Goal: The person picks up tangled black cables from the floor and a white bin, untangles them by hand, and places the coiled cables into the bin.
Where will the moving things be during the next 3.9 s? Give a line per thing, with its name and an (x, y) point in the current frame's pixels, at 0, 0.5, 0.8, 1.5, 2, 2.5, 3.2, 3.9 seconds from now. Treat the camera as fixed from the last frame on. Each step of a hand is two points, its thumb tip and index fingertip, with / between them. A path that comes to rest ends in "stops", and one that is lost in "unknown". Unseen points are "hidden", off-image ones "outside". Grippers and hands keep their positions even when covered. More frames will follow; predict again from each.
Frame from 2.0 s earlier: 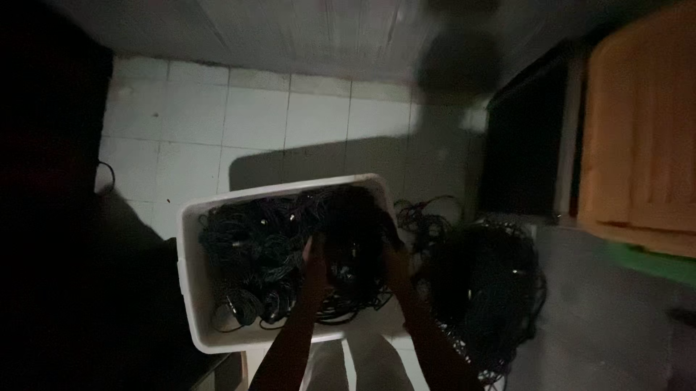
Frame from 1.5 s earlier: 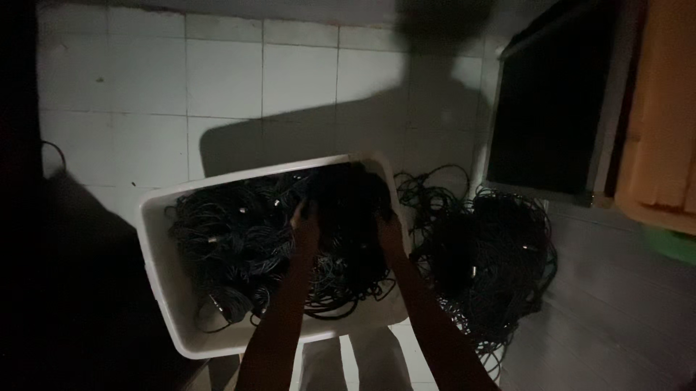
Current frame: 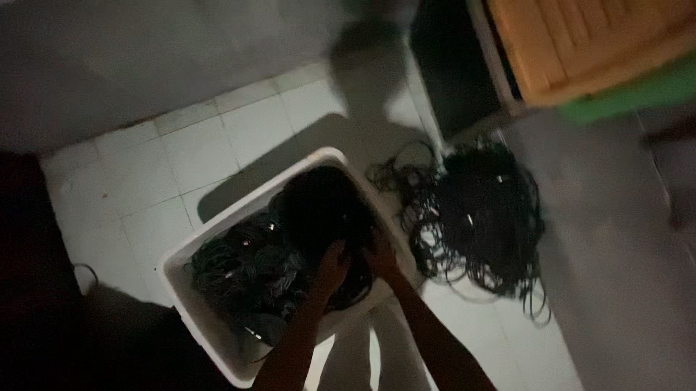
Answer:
thin tangled black cable: hidden hidden hidden (452, 280) (432, 271) (461, 289) (567, 381) outside
left hand: (348, 253)/(346, 237) (405, 276)/(406, 267) (445, 290)/(442, 284) (447, 276)/(442, 265) (436, 263)/(435, 253) (459, 279)/(457, 271) (520, 358)/(539, 359) outside/(588, 387)
right hand: (362, 243)/(370, 224) (412, 287)/(419, 280) (455, 311)/(462, 297) (453, 276)/(464, 262) (431, 263)/(439, 258) (459, 297)/(457, 298) outside outside

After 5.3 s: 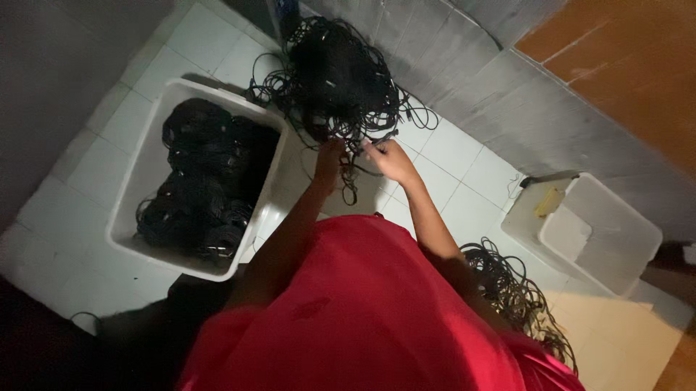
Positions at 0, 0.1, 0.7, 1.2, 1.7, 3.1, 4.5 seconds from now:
left hand: (341, 141)/(346, 147) (347, 145)/(347, 143) (325, 123)/(340, 122) (355, 168)/(349, 170) (349, 148)/(352, 146) (335, 143)/(340, 150) (335, 131)/(348, 146)
right hand: (364, 143)/(371, 159) (366, 146)/(368, 151) (365, 166)/(355, 161) (364, 136)/(362, 144) (361, 166)/(349, 157) (367, 170)/(364, 162) (370, 172)/(359, 155)

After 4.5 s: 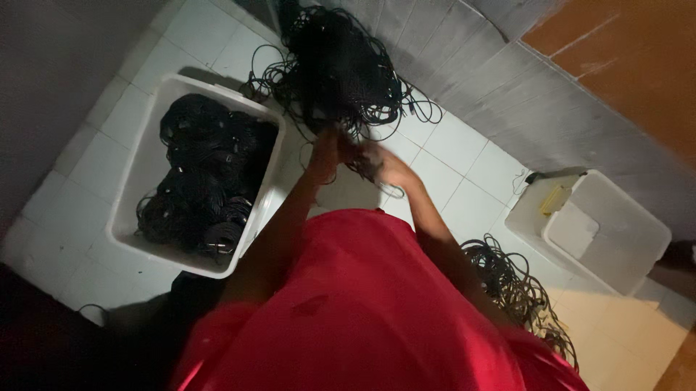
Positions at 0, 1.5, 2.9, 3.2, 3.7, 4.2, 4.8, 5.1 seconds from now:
left hand: (337, 123)/(350, 139) (350, 140)/(354, 140) (355, 171)/(348, 142) (353, 150)/(353, 146) (355, 116)/(357, 124) (340, 137)/(344, 162) (364, 161)/(362, 169) (341, 127)/(350, 145)
right hand: (372, 166)/(361, 149) (367, 161)/(361, 161) (399, 138)/(402, 149) (406, 116)/(402, 130) (361, 178)/(352, 178) (382, 125)/(367, 121) (398, 108)/(381, 116) (369, 156)/(360, 153)

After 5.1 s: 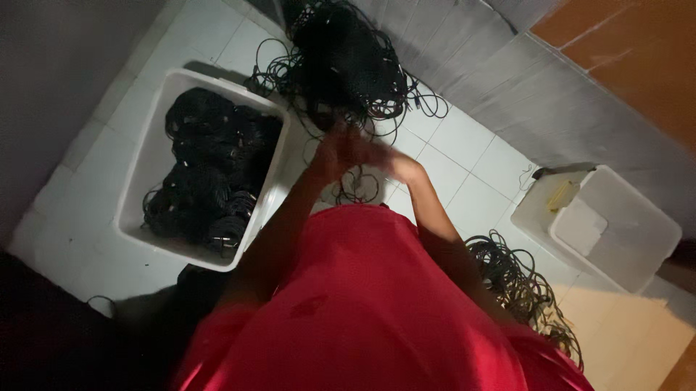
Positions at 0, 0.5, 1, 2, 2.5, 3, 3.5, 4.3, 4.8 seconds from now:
thin tangled black cable: (356, 163) (358, 161) (354, 162) (360, 146) (354, 140) (347, 146) (356, 137) (355, 156) (359, 154)
left hand: (340, 124)/(349, 142) (355, 151)/(368, 163) (321, 106)/(342, 108) (359, 145)/(366, 165) (346, 128)/(365, 136) (307, 93)/(332, 104) (353, 133)/(363, 139) (351, 148)/(354, 151) (351, 143)/(356, 144)
right hand: (368, 154)/(359, 151) (391, 109)/(382, 113) (380, 148)/(364, 155) (403, 94)/(371, 105) (389, 104)/(355, 109) (356, 149)/(345, 151) (388, 110)/(374, 115) (399, 97)/(380, 103) (375, 132)/(369, 133)

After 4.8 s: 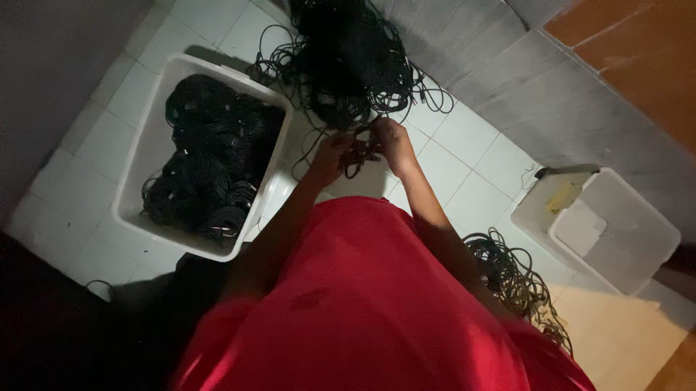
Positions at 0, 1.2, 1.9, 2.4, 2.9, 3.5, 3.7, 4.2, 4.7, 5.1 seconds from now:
thin tangled black cable: (359, 150) (354, 139) (360, 137) (356, 133) (360, 142) (349, 143) (353, 148) (362, 144) (356, 145) (370, 148)
left hand: (351, 139)/(357, 139) (340, 131)/(345, 130) (347, 141)/(348, 140) (312, 137)/(310, 134) (343, 149)/(342, 146) (353, 121)/(358, 107) (361, 136)/(366, 128) (374, 153)/(375, 145) (352, 141)/(357, 140) (370, 163)/(370, 157)
right hand: (376, 128)/(370, 129) (374, 128)/(371, 127) (412, 113)/(405, 108) (443, 114)/(437, 108) (376, 145)/(381, 124) (355, 143)/(347, 136) (364, 134)/(357, 131) (380, 132)/(372, 134) (374, 134)/(368, 149) (385, 97)/(375, 105)

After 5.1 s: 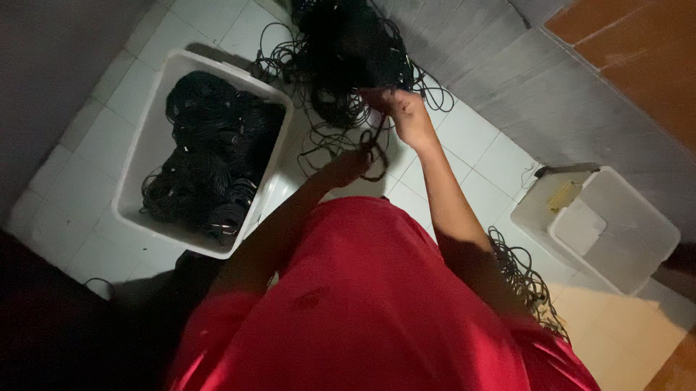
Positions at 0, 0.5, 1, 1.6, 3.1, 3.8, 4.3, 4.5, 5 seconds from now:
thin tangled black cable: (371, 148) (370, 145) (359, 146) (369, 137) (356, 143) (385, 125) (355, 153) (352, 155) (372, 130)
left hand: (371, 163)/(371, 157) (371, 158)/(360, 142) (361, 119)/(358, 123) (364, 133)/(377, 160) (359, 139)/(360, 139) (364, 173)/(354, 171) (341, 137)/(340, 127) (347, 128)/(343, 123) (367, 150)/(362, 155)
right hand: (386, 97)/(377, 104) (388, 147)/(383, 145) (370, 146)/(363, 162) (406, 94)/(379, 94) (362, 165)/(347, 156) (386, 102)/(368, 100) (351, 166)/(352, 183) (344, 182)/(345, 174) (369, 133)/(364, 127)

